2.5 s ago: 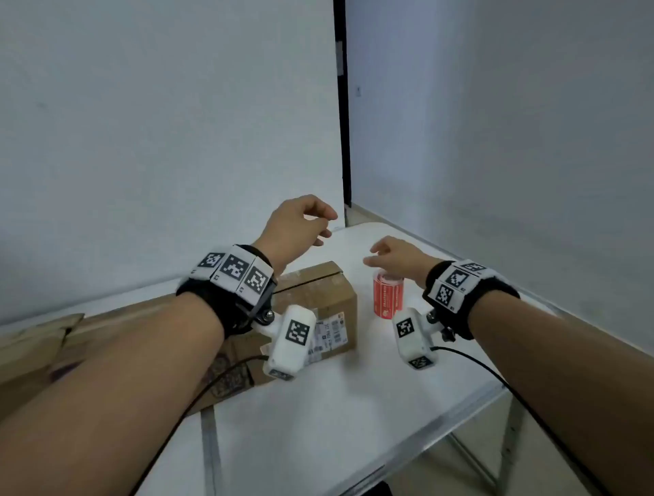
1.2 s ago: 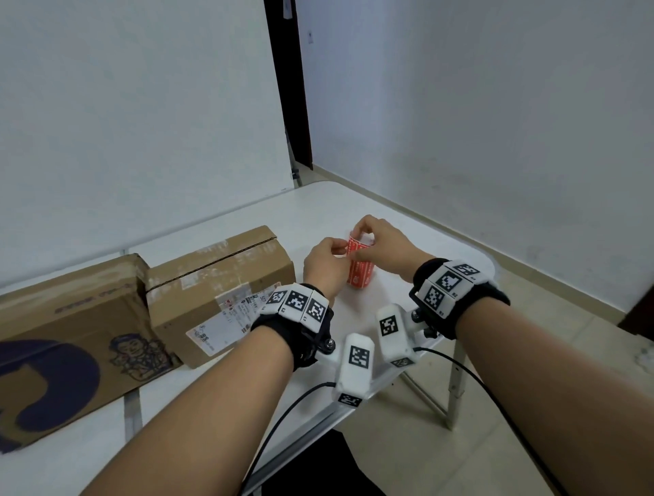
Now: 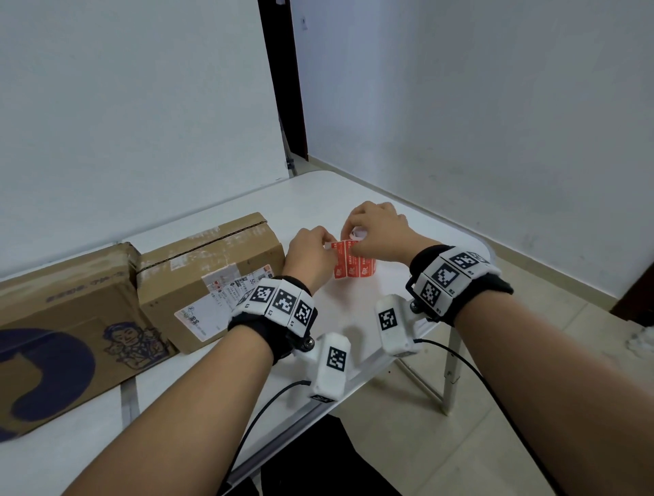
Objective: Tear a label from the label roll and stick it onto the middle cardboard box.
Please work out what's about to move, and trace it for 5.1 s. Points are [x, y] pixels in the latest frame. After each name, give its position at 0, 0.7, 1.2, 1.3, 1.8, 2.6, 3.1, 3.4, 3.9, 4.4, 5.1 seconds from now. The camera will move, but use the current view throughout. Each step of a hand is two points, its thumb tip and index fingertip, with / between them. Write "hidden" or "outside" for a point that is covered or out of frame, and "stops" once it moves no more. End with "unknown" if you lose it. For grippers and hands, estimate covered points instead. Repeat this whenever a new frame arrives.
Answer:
roll of red labels: [358, 258] [356, 255] [358, 258] [360, 259] [362, 261] [364, 262] [366, 261] [366, 261] [368, 252] [375, 251] [311, 259]
red label: hidden hidden hidden hidden hidden hidden hidden [348, 244] [338, 254] [315, 207] [231, 153]
left hand: [329, 242]/[333, 242] [322, 238]/[328, 220] [330, 239]/[332, 235] [333, 238]/[333, 235] [343, 237]/[340, 238] [338, 237]/[345, 245] [347, 236]/[346, 241] [345, 236]/[344, 241] [319, 237]/[321, 235] [310, 201]/[313, 205] [219, 133]/[219, 140]
right hand: [349, 243]/[341, 238] [347, 239]/[342, 236] [346, 235]/[341, 240] [345, 235]/[340, 239] [346, 237]/[342, 239] [351, 237]/[344, 244] [353, 234]/[348, 237] [355, 233]/[348, 237] [377, 217]/[366, 220] [369, 220]/[363, 226] [250, 161]/[251, 195]

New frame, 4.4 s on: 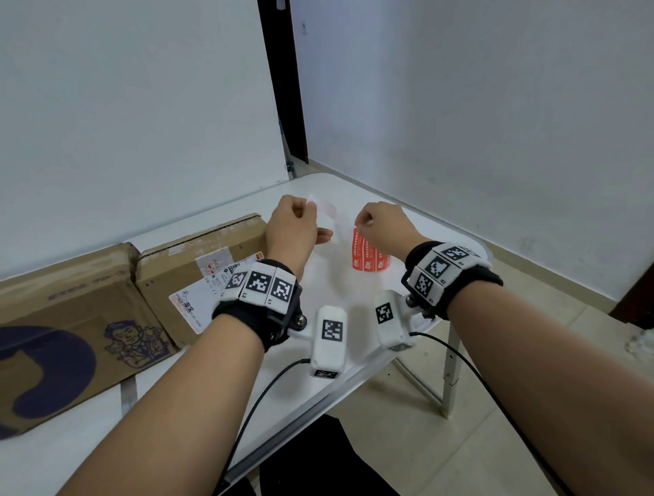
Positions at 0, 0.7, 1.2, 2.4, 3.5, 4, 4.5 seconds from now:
roll of red labels: [371, 251] [308, 255] stops
red label: [313, 208] [234, 156] [205, 176] [211, 228] [217, 245] [222, 249] [227, 249]
left hand: [309, 202]/[311, 206] [218, 134]/[218, 142] [195, 178]/[191, 182] [207, 237]/[206, 240] [210, 257]/[217, 253] [213, 260]/[219, 256] [211, 260]/[216, 259]
right hand: [367, 221]/[361, 227] [249, 162]/[250, 195] [204, 174]/[206, 185] [210, 217]/[213, 224] [209, 232]/[211, 236] [208, 235]/[216, 233] [212, 231]/[219, 232]

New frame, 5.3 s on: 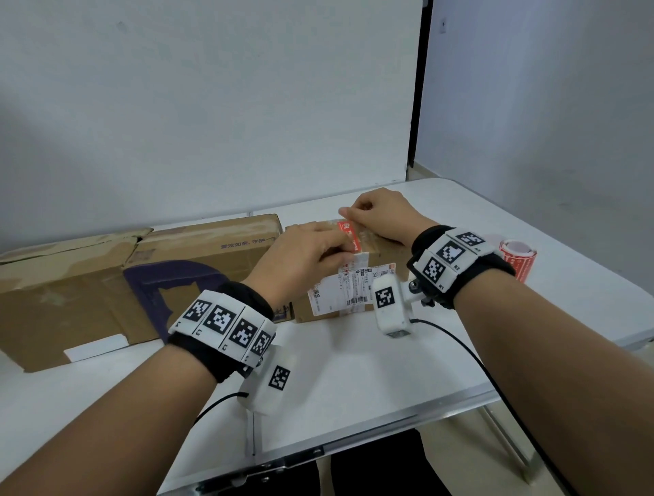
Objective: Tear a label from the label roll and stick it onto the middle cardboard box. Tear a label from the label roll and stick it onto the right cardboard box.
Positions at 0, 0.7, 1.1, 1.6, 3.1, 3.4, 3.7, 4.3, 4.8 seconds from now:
red label: [349, 235] [349, 234] [346, 229] [348, 237] [344, 220] stops
left hand: [353, 254]/[349, 252] [346, 255]/[350, 237] [350, 257]/[360, 247] [346, 258]/[350, 256] [462, 248]/[481, 225] [477, 247]/[480, 242] [477, 231]/[479, 223] [485, 243]/[481, 238] [487, 238]/[485, 231]
right hand: [339, 211]/[349, 219] [353, 214]/[345, 218] [347, 219]/[340, 221] [348, 218]/[344, 221] [519, 240]/[496, 239] [485, 237]/[509, 253] [487, 238]/[494, 248] [496, 234]/[510, 240] [495, 230]/[501, 235]

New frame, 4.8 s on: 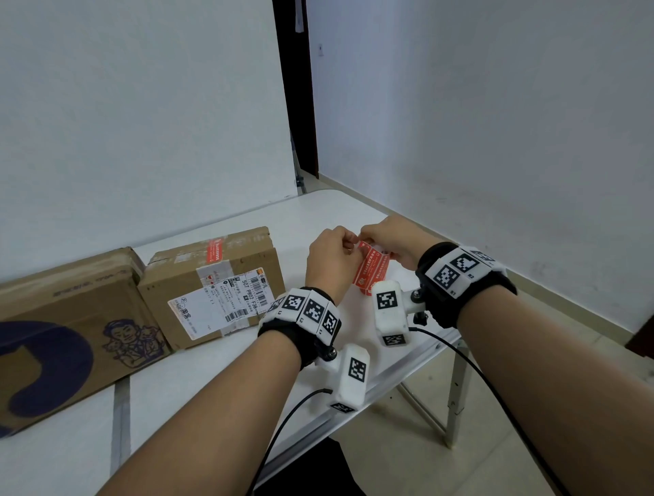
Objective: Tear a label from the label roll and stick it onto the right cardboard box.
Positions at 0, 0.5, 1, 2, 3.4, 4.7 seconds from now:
roll of red labels: [373, 270] [367, 271] [355, 275] [351, 276] [354, 277] [287, 284]
red label: hidden hidden [327, 252] [329, 242] [327, 249] [153, 228]
left hand: [356, 244]/[355, 238] [348, 245]/[352, 246] [326, 229]/[330, 229] [333, 230]/[331, 222] [323, 237]/[324, 239] [132, 195]/[138, 202]
right hand: [361, 235]/[366, 240] [358, 236]/[373, 241] [336, 214]/[336, 235] [340, 222]/[339, 220] [345, 219]/[333, 226] [147, 193]/[155, 200]

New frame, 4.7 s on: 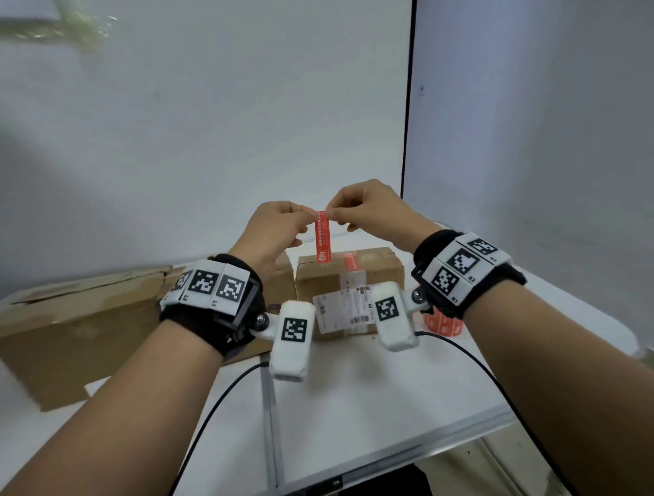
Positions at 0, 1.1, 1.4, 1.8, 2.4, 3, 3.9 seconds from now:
red label: [323, 236] [242, 228] [236, 240] [228, 251] [228, 256] [224, 260] [227, 270]
left hand: [315, 210]/[317, 215] [232, 289]/[231, 270] [223, 281]/[231, 271] [222, 275]/[229, 272] [227, 276]/[225, 264] [224, 275]/[223, 272] [222, 278]/[230, 274]
right hand: [325, 210]/[327, 215] [256, 218]/[254, 221] [242, 225]/[240, 227] [230, 237]/[228, 238] [230, 243]/[226, 245] [225, 250]/[225, 255] [228, 261]/[231, 263]

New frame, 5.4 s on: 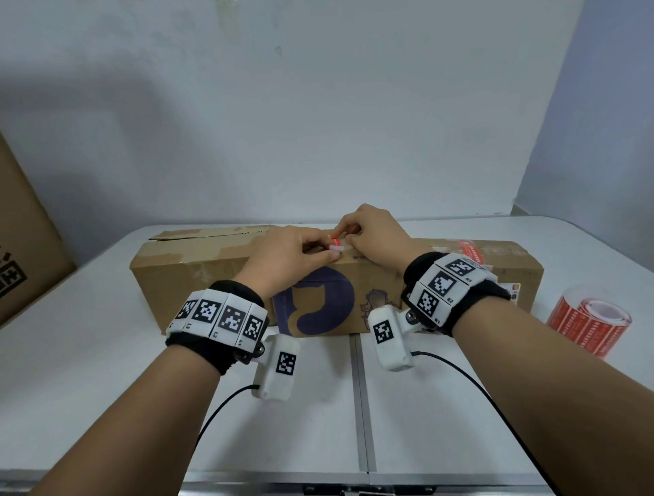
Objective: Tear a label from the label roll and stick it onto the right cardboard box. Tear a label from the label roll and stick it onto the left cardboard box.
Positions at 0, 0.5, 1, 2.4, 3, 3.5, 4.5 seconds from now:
roll of red labels: [596, 323] [596, 323] [596, 323] [596, 323] [596, 323] [596, 323] [618, 333]
left hand: [340, 252]/[340, 248] [342, 266]/[344, 245] [335, 266]/[336, 263] [324, 266]/[329, 266] [467, 209]/[488, 213] [559, 266]/[586, 272] [568, 271]/[569, 264]
right hand: [354, 232]/[334, 236] [354, 234]/[335, 238] [351, 233]/[334, 237] [358, 226]/[341, 230] [561, 198]/[527, 199] [636, 287]/[589, 289] [604, 305]/[602, 308]

